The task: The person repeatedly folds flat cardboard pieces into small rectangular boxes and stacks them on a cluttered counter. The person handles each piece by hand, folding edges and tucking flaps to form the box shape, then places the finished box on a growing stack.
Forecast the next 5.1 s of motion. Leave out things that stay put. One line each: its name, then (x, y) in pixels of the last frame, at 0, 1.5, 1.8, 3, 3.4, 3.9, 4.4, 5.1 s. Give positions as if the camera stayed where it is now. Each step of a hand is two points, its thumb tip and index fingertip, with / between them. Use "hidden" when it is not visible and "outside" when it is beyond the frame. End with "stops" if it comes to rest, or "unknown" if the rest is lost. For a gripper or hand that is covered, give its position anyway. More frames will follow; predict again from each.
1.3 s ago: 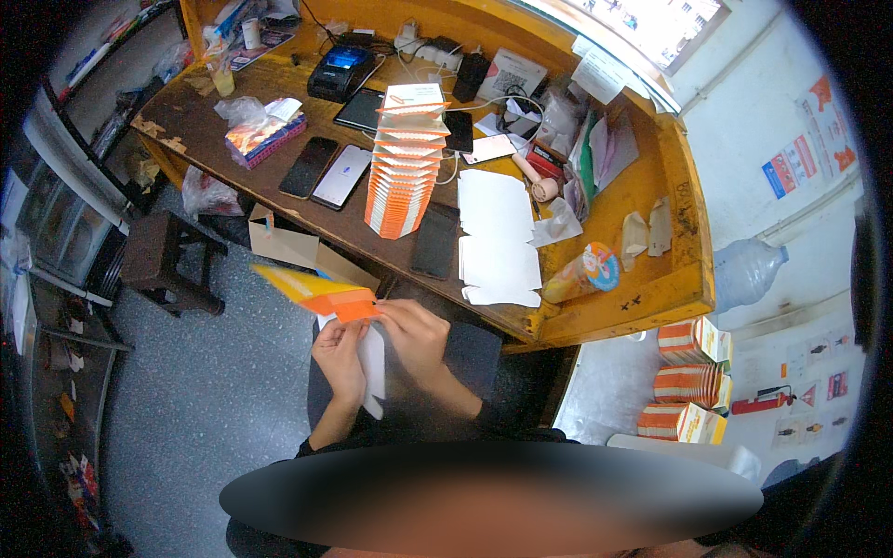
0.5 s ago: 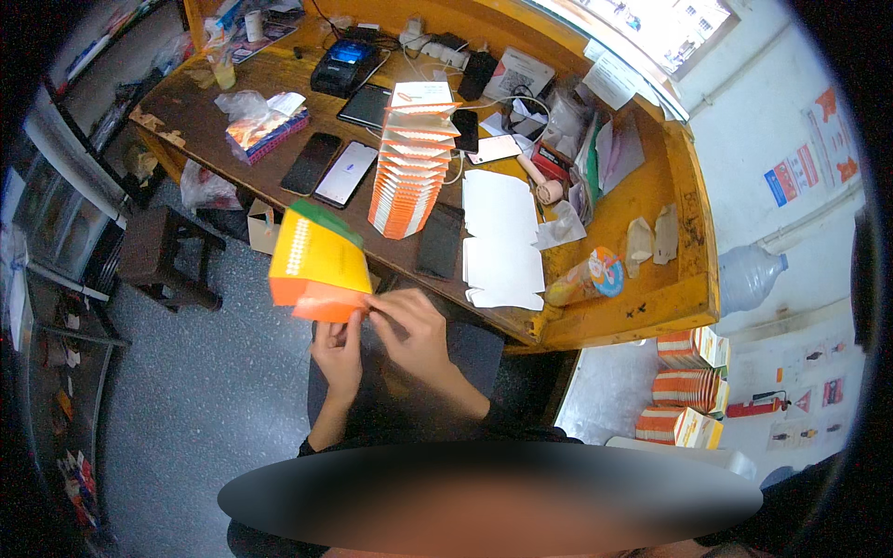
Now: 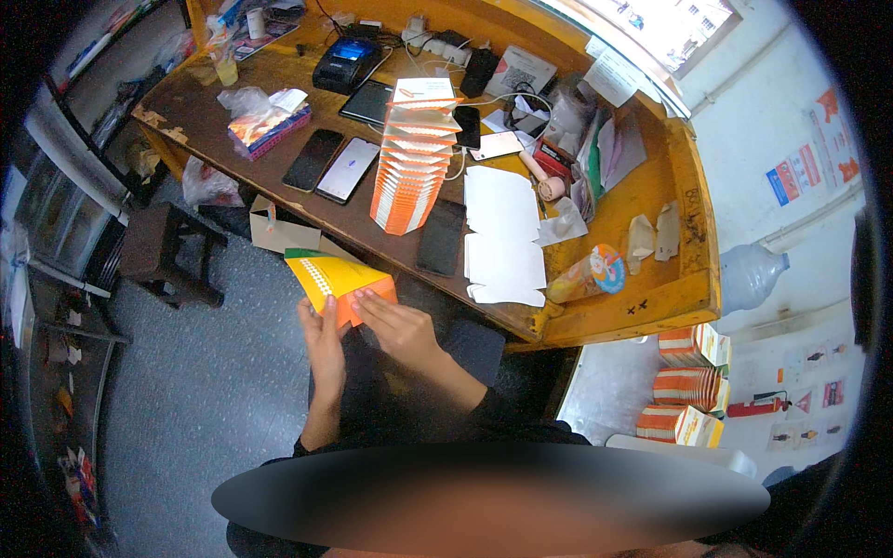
orange, yellow and green cardboard box blank: (338, 283) (332, 307) (313, 260) (319, 320) (311, 329) (312, 315) (329, 310) (334, 342)
left hand: (337, 305)/(329, 293) (350, 319)/(348, 314) (356, 316)/(353, 306) (354, 349)/(355, 356) (352, 354)/(353, 350) (355, 352)/(353, 346) (367, 349)/(352, 323) (329, 331)/(323, 322)
right hand: (376, 319)/(360, 301) (368, 322)/(365, 310) (379, 305)/(379, 295) (367, 348)/(369, 350) (361, 348)/(364, 347) (360, 353)/(362, 351) (362, 328)/(361, 316) (359, 323)/(358, 316)

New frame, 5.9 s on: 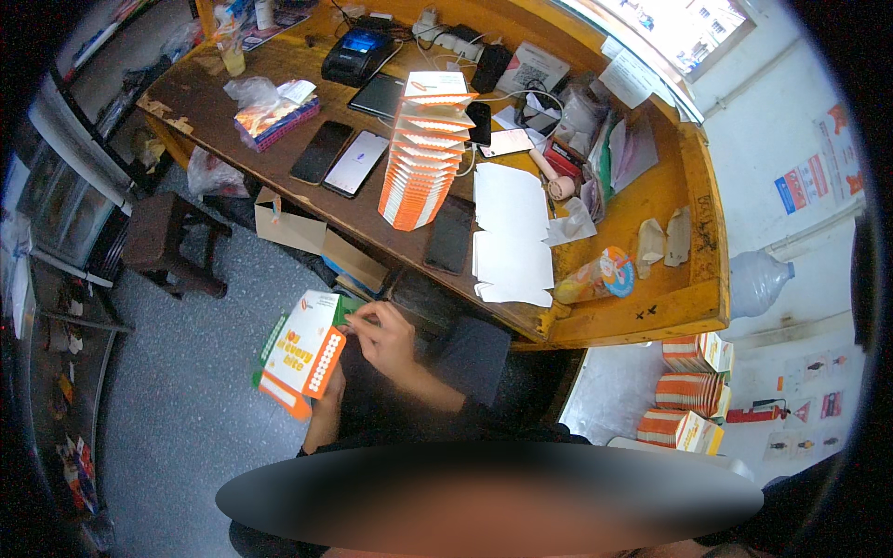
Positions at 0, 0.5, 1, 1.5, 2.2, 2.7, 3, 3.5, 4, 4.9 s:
orange, yellow and green cardboard box blank: (304, 352) (302, 310) (356, 297) (345, 337) (330, 334) (326, 331) (321, 328) (318, 329) (346, 279) (322, 321)
left hand: (330, 331)/(322, 320) (337, 320)/(330, 314) (317, 321)/(311, 305) (327, 322)/(321, 313) (338, 336)/(339, 329) (340, 333)/(337, 325) (345, 332)/(340, 319) (350, 333)/(339, 320) (347, 326)/(341, 309) (358, 373)/(356, 363)
right hand: (359, 325)/(350, 315) (360, 340)/(344, 320) (362, 329)/(346, 314) (362, 319)/(354, 307) (354, 323)/(352, 317) (353, 331)/(348, 322) (356, 329)/(351, 319) (365, 334)/(353, 326) (359, 330)/(353, 323) (365, 343)/(362, 345)

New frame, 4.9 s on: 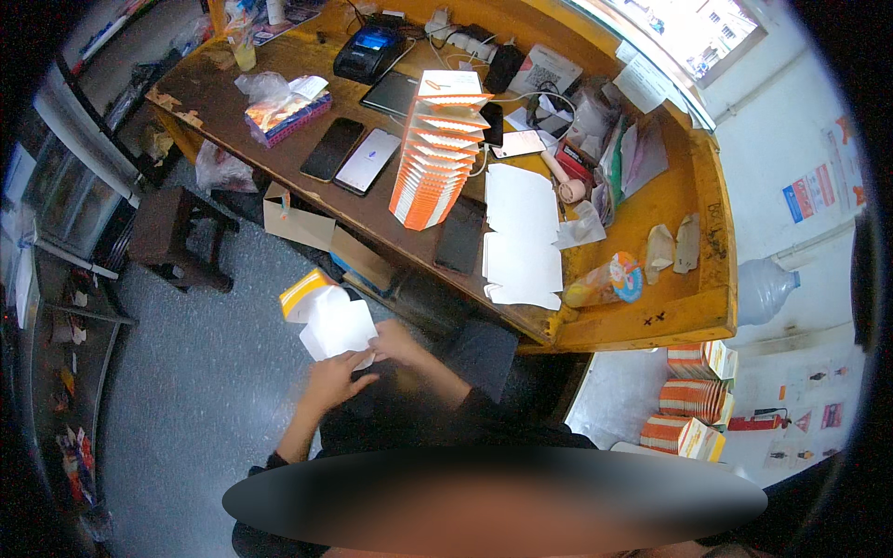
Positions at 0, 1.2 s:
orange, yellow and green cardboard box blank: (329, 318) (315, 364)
left hand: (364, 372)/(363, 362) (345, 351)/(350, 348)

